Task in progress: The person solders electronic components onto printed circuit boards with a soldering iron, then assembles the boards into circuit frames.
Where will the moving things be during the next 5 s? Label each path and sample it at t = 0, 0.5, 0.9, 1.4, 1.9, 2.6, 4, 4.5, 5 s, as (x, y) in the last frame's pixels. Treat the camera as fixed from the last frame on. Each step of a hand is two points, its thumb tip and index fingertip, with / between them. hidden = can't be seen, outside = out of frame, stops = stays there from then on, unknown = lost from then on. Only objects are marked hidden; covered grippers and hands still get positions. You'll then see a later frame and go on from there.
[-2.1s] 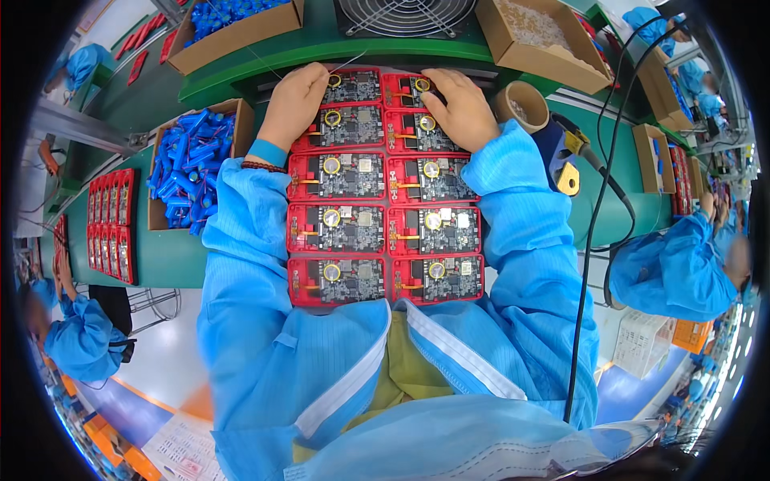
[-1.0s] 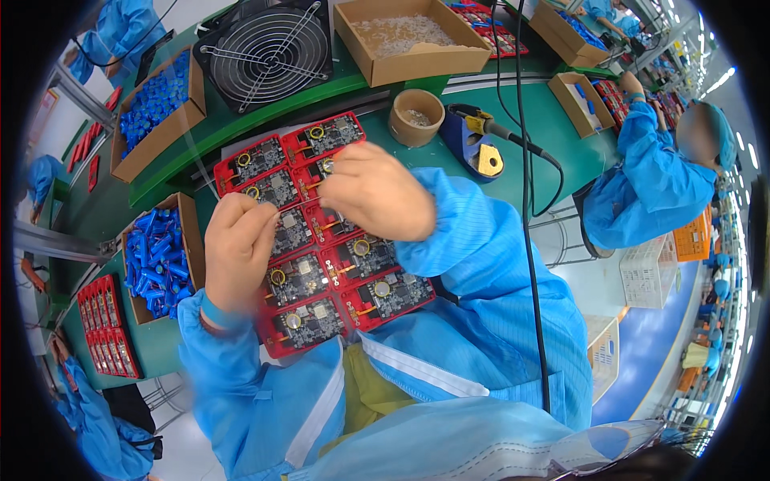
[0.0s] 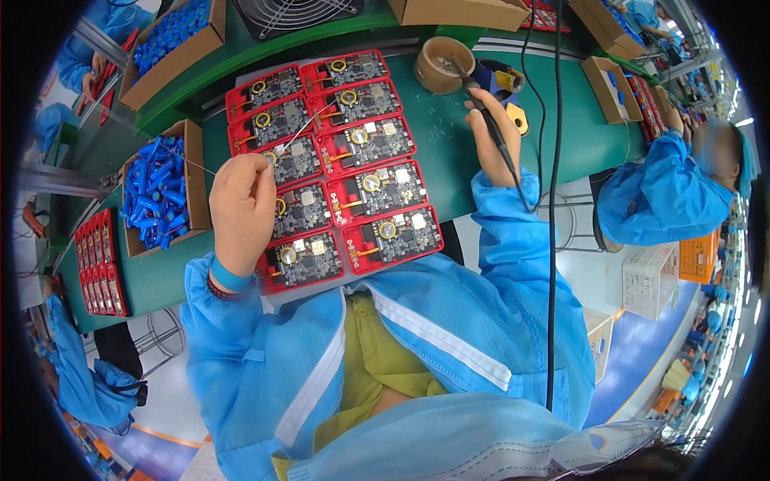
black soldering iron: (488, 118) (475, 243) (457, 255) (453, 250) (448, 251) (453, 246) (429, 195) (433, 190) (417, 144)
thin silver solder wire: (272, 162) (316, 285) (313, 290) (315, 288) (319, 283) (321, 275) (306, 220) (306, 213) (300, 158)
left hand: (265, 170)/(263, 167) (313, 291)/(311, 292) (307, 294)/(306, 291) (310, 293)/(308, 289) (312, 289)/(312, 283) (313, 283)/(313, 279) (298, 225)/(297, 223) (299, 220)/(297, 219) (294, 161)/(289, 163)
right hand: (473, 113)/(475, 95) (493, 281)/(475, 247) (461, 280)/(458, 248) (453, 269)/(448, 242) (448, 269)/(445, 244) (463, 267)/(455, 240) (431, 208)/(429, 190) (439, 204)/(435, 186) (417, 146)/(415, 142)

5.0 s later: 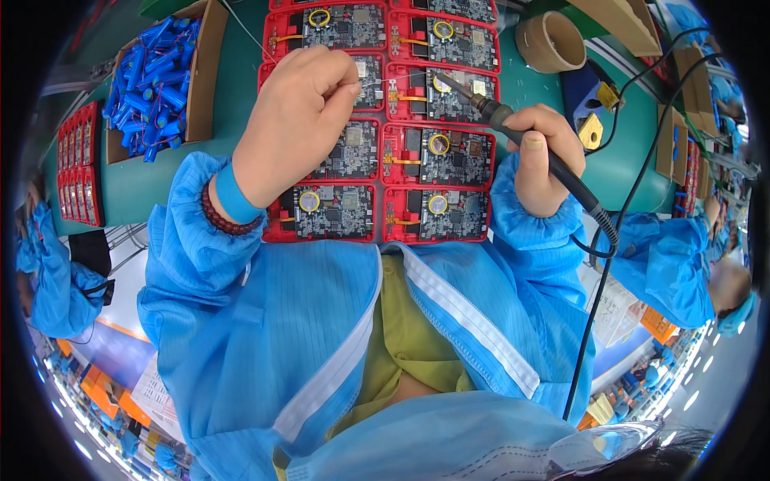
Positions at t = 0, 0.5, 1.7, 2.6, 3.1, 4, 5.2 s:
black soldering iron: (520, 132) (517, 129) (526, 69) (518, 64) (529, 64) (534, 23) (531, 23)
thin silver solder wire: (360, 83) (361, 82) (376, 25) (383, 27) (382, 19) outside outside
left hand: (351, 84)/(343, 85) (351, 84)/(346, 83) (364, 21)/(359, 19) (368, 23)/(364, 23) (367, 20)/(362, 19) outside outside
right hand: (518, 133)/(512, 123) (512, 126)/(506, 117) (528, 57)/(515, 53) (521, 53)/(506, 49) (533, 50)/(518, 46) outside outside

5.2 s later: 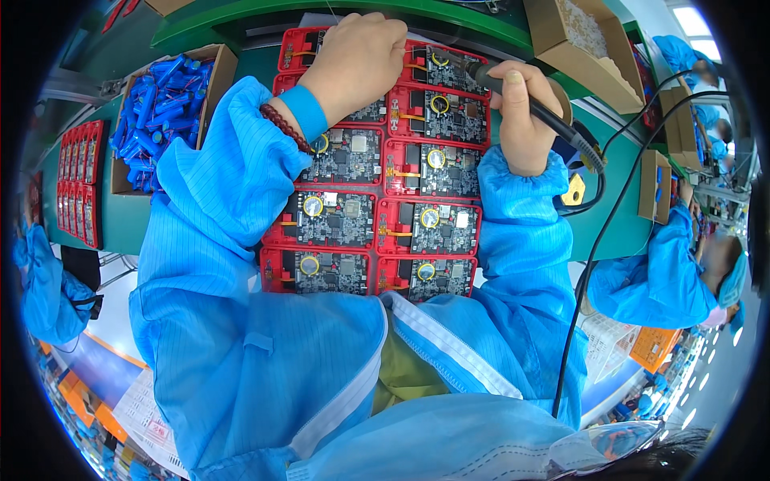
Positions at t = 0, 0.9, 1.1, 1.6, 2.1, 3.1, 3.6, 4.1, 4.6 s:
black soldering iron: (523, 100) (434, 45) (429, 44) (422, 43) (422, 42) (425, 98) (415, 97) (414, 100) (437, 104)
thin silver solder wire: (405, 51) (295, 44) (294, 46) (296, 46) (302, 44) (291, 96) (290, 93) (294, 91) (284, 100)
left hand: (397, 43)/(388, 43) (288, 44)/(283, 50) (287, 44)/(280, 49) (289, 43)/(282, 47) (292, 44)/(289, 45) (280, 97)/(281, 93) (279, 94)/(280, 90) (285, 93)/(285, 89) (275, 101)/(273, 94)
right hand: (503, 72)/(492, 71) (390, 27)/(387, 28) (385, 27)/(382, 29) (379, 28)/(377, 29) (382, 29)/(380, 29) (395, 87)/(390, 81) (382, 86)/(380, 80) (383, 89)/(381, 83) (433, 97)/(419, 90)

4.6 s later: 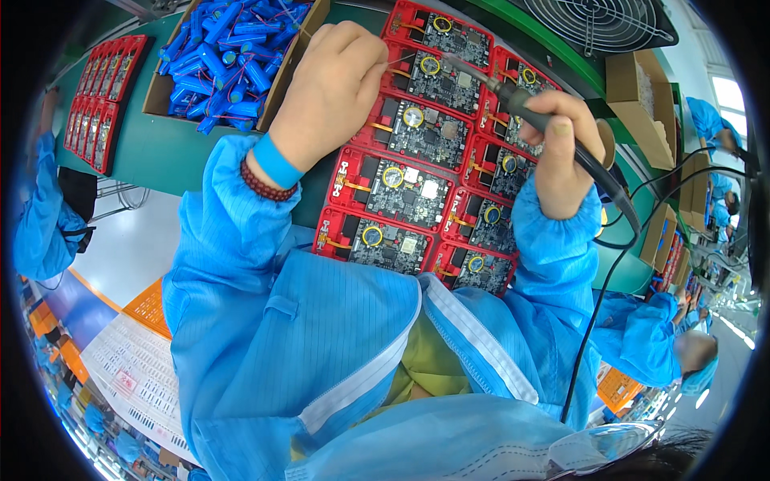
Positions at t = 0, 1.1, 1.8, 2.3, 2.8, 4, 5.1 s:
black soldering iron: (544, 121) (500, 155) (510, 162) (497, 232) (480, 218) (513, 273) (454, 280)
thin silver solder wire: (389, 65) (384, 111) (384, 106) (360, 172) (363, 176) (339, 167) (342, 228)
left hand: (378, 62)/(380, 55) (371, 110)/(375, 104) (371, 113)/(374, 104) (339, 181)/(353, 167) (341, 184)/(356, 170) (326, 195)/(337, 184) (327, 239)/(332, 228)
right hand: (546, 115)/(530, 104) (488, 153)/(482, 138) (509, 167)/(500, 148) (489, 249)/(485, 217) (465, 231)/(465, 204) (529, 313)/(516, 259) (441, 303)/(444, 268)

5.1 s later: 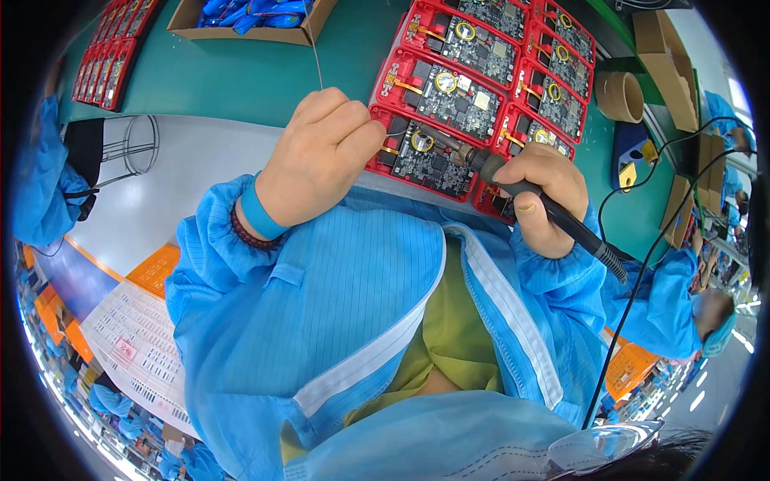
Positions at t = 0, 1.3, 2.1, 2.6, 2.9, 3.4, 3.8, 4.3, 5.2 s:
black soldering iron: (517, 184) (513, 183) (613, 178) (632, 187) (626, 193) (624, 191) (582, 184) (601, 194) (582, 217)
thin silver solder wire: (386, 135) (340, 74) outside outside stops
blue cylindrical battery with leads: hidden hidden hidden hidden outside (434, 32) (534, 196) hidden hidden
left hand: (366, 149)/(375, 132) (379, 143)/(385, 135) (397, 36)/(397, 24) outside outside (399, 7)/outside (527, 162)/(527, 163) (536, 192)/(530, 193) (524, 156)/(530, 154)
right hand: (506, 209)/(504, 174) (504, 208)/(502, 172) (648, 239)/(617, 173) (654, 242)/(630, 186) (648, 240)/(622, 185) (625, 226)/(613, 188) (548, 185)/(575, 162) (568, 197)/(589, 181) (574, 211)/(592, 192)

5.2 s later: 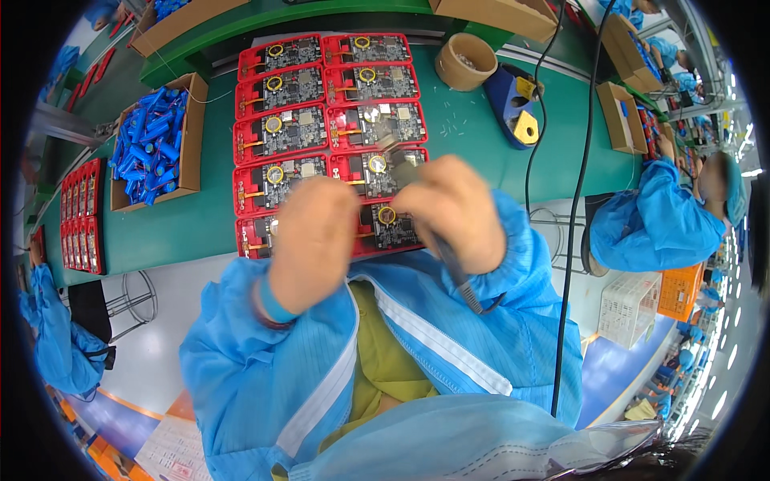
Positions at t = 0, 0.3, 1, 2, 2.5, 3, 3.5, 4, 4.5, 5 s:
black soldering iron: (427, 210) (586, 39) (535, 56) (334, 223) (338, 218) (339, 215) (349, 206) (450, 129) (450, 134) (373, 145)
left hand: (333, 198)/(335, 194) (273, 177)/(274, 179) (250, 219)/(249, 218) (260, 225)/(254, 225) (260, 226)/(255, 226) (259, 228)/(256, 226) (260, 228)/(256, 227) (241, 217)/(240, 212) (158, 156)/(153, 146) (230, 193)/(231, 190)
right hand: (424, 208)/(412, 184) (558, 16)/(571, 7) (556, 47)/(523, 43) (332, 239)/(331, 225) (339, 228)/(338, 217) (339, 224)/(335, 215) (364, 214)/(352, 205) (523, 166)/(460, 125) (510, 159)/(455, 128) (366, 192)/(362, 149)

